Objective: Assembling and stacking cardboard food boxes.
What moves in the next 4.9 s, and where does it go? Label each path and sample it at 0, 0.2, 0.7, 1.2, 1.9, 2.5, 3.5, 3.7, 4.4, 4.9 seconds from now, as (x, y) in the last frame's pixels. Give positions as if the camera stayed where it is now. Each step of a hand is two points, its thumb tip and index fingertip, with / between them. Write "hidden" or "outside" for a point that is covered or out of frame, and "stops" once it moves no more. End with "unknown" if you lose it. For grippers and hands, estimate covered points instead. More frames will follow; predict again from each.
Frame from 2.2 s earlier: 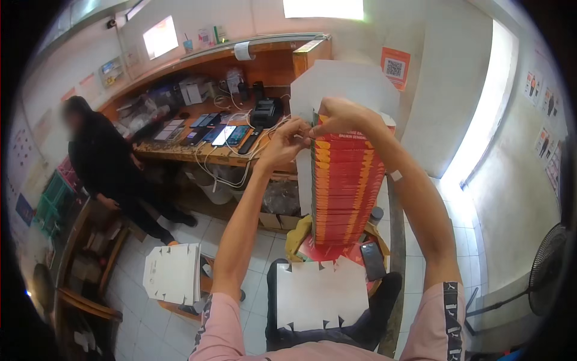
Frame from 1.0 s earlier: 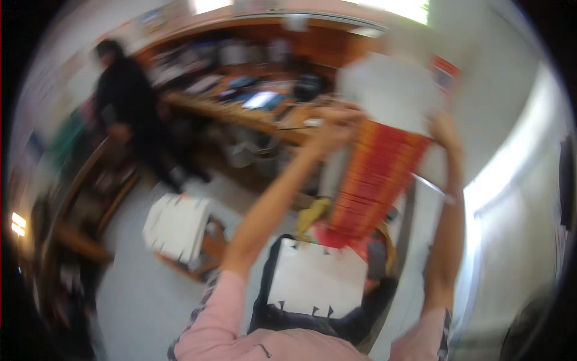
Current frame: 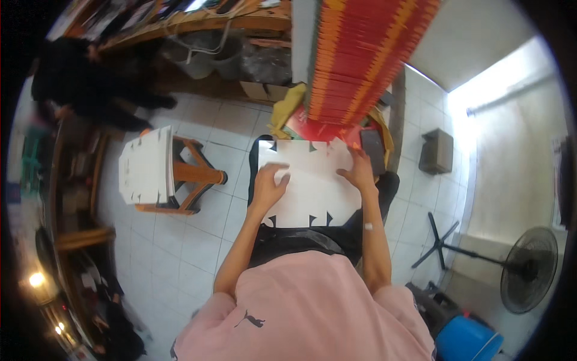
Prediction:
red and green cardboard food box: (311, 183) (311, 183) (310, 183) (290, 157) (295, 174) (300, 180) (285, 185) (282, 187) (292, 185) (293, 188)
left hand: (288, 175)/(287, 164) (289, 205)/(288, 190) (289, 211)/(289, 194) (272, 190)/(265, 158) (307, 166)/(310, 161) (317, 188)/(315, 178) (326, 186)/(326, 172) (326, 182)/(327, 170) (328, 191)/(329, 185) (324, 197)/(325, 181)
right hand: (339, 171)/(349, 147) (328, 169)/(332, 140) (325, 158)/(325, 149) (333, 196)/(328, 189) (315, 187)/(316, 174) (318, 202)/(317, 196) (331, 181)/(331, 174) (329, 179)/(329, 169) (296, 166)/(292, 157) (312, 160)/(305, 148)

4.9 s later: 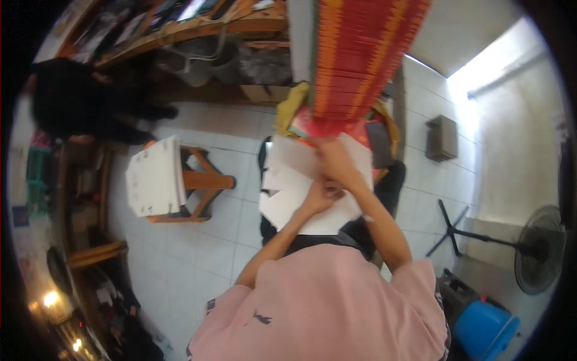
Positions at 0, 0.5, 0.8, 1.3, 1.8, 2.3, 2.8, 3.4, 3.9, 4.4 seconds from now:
red and green cardboard food box: (307, 185) (298, 153) (295, 173) (295, 157) (304, 155) (302, 169) (307, 162) (310, 163) (470, 48) outside
left hand: (337, 192)/(336, 176) (309, 162)/(304, 153) (326, 167)/(324, 160) (324, 173)/(325, 165) (332, 183)/(328, 173) (333, 180)/(330, 169) (334, 183)/(332, 168) (341, 188)/(340, 174) (301, 47)/(302, 51) outside
right hand: (322, 156)/(314, 144) (338, 170)/(339, 155) (337, 167)/(338, 159) (329, 184)/(331, 170) (338, 146)/(346, 138) (336, 171)/(336, 169) (339, 166)/(339, 166) (338, 172)/(340, 167) (454, 76)/(453, 66) outside

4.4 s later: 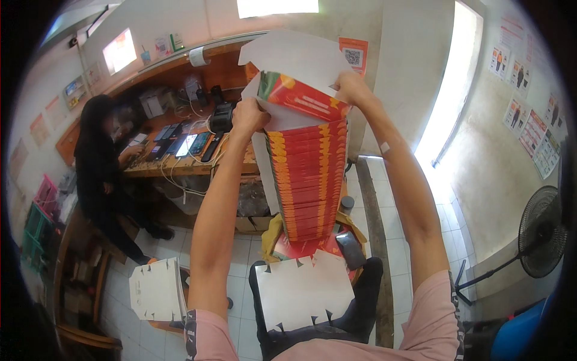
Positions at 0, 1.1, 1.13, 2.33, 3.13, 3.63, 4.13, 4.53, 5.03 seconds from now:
red and green cardboard food box: (302, 79) (314, 91) (314, 92) (308, 90) (307, 95) (309, 94) (310, 94) (310, 94) hidden
left hand: (268, 115)/(259, 116) (267, 110)/(264, 116) (267, 110)/(264, 115) (269, 128)/(268, 125) (266, 125)/(271, 119) (276, 244)/(277, 242) (305, 306)/(302, 301) stops
right hand: (331, 98)/(341, 93) (274, 94)/(279, 93) (274, 95)/(280, 93) (260, 122)/(284, 125) (339, 94)/(347, 97) (315, 254)/(315, 243) (312, 266)/(310, 260) stops

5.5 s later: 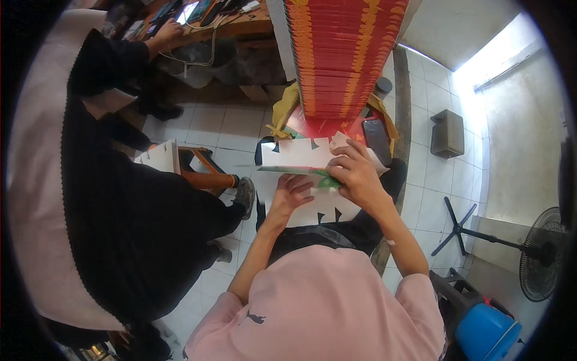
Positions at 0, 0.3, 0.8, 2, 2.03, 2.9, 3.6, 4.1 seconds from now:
red and green cardboard food box: (311, 176) (286, 162) (304, 166) (305, 189) (304, 190) (299, 189) (289, 160) (289, 147)
left hand: (302, 193)/(301, 173) (293, 169)/(283, 153) (317, 153)/(317, 149) (329, 179)/(327, 166) (329, 178)/(326, 164) (335, 185)/(332, 170) (328, 166)/(327, 165) (327, 163)/(328, 157)
right hand: (341, 180)/(334, 174) (340, 177)/(338, 163) (329, 179)/(330, 158) (335, 162)/(329, 153) (333, 163)/(327, 154) (287, 160)/(284, 150) (346, 161)/(348, 158) (338, 185)/(339, 167)

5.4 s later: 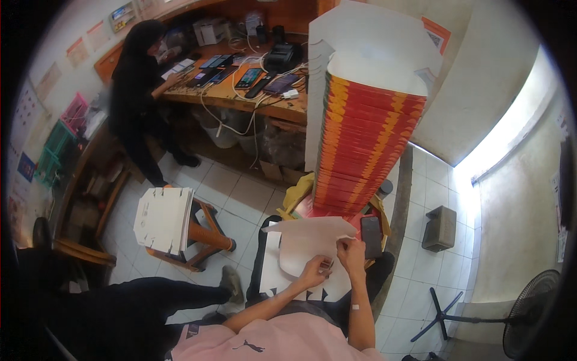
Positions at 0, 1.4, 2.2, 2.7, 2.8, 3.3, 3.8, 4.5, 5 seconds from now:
red and green cardboard food box: (311, 245) (359, 220) (380, 32) (383, 43) (381, 42) (384, 44) (374, 42) (376, 48) (377, 50)
left hand: (330, 271)/(329, 260) (323, 228)/(313, 194) (341, 61)/(328, 57) (330, 60)/(327, 61) (329, 59)/(326, 56) (330, 57)/(326, 59) (333, 76)/(334, 71) (333, 76)/(329, 71) (334, 70)/(336, 71)
right hand: (338, 244)/(339, 242) (384, 225)/(392, 214) (416, 69)/(424, 67) (427, 73)/(427, 67) (423, 68)/(424, 63) (343, 38)/(347, 36) (341, 69)/(354, 65) (327, 55)/(346, 73) (420, 71)/(419, 66)

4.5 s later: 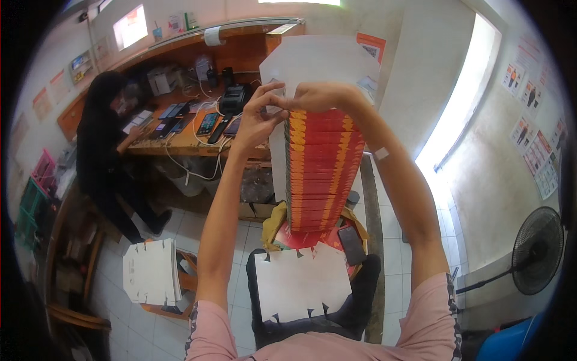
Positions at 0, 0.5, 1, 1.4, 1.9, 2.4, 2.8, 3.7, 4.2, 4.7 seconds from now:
red and green cardboard food box: (302, 283) (302, 283) (302, 283) (302, 283) (295, 279) (280, 271) (280, 275) (287, 288) (281, 291) (281, 291)
left hand: (288, 111)/(285, 108) (289, 107)/(290, 107) (274, 185)/(272, 173) (296, 297)/(295, 291) (304, 293)/(296, 280) (295, 256)/(294, 251) (296, 264)/(297, 259) (306, 281)/(303, 268) (307, 282)/(302, 271) (313, 284)/(305, 268)
right hand: (282, 95)/(299, 107) (361, 88)/(360, 84) (334, 217)/(333, 208) (312, 259)/(308, 248) (326, 276)/(325, 273) (311, 261)/(311, 250) (307, 277)/(305, 266) (311, 260)/(308, 259) (286, 266)/(284, 261) (271, 264)/(264, 259)

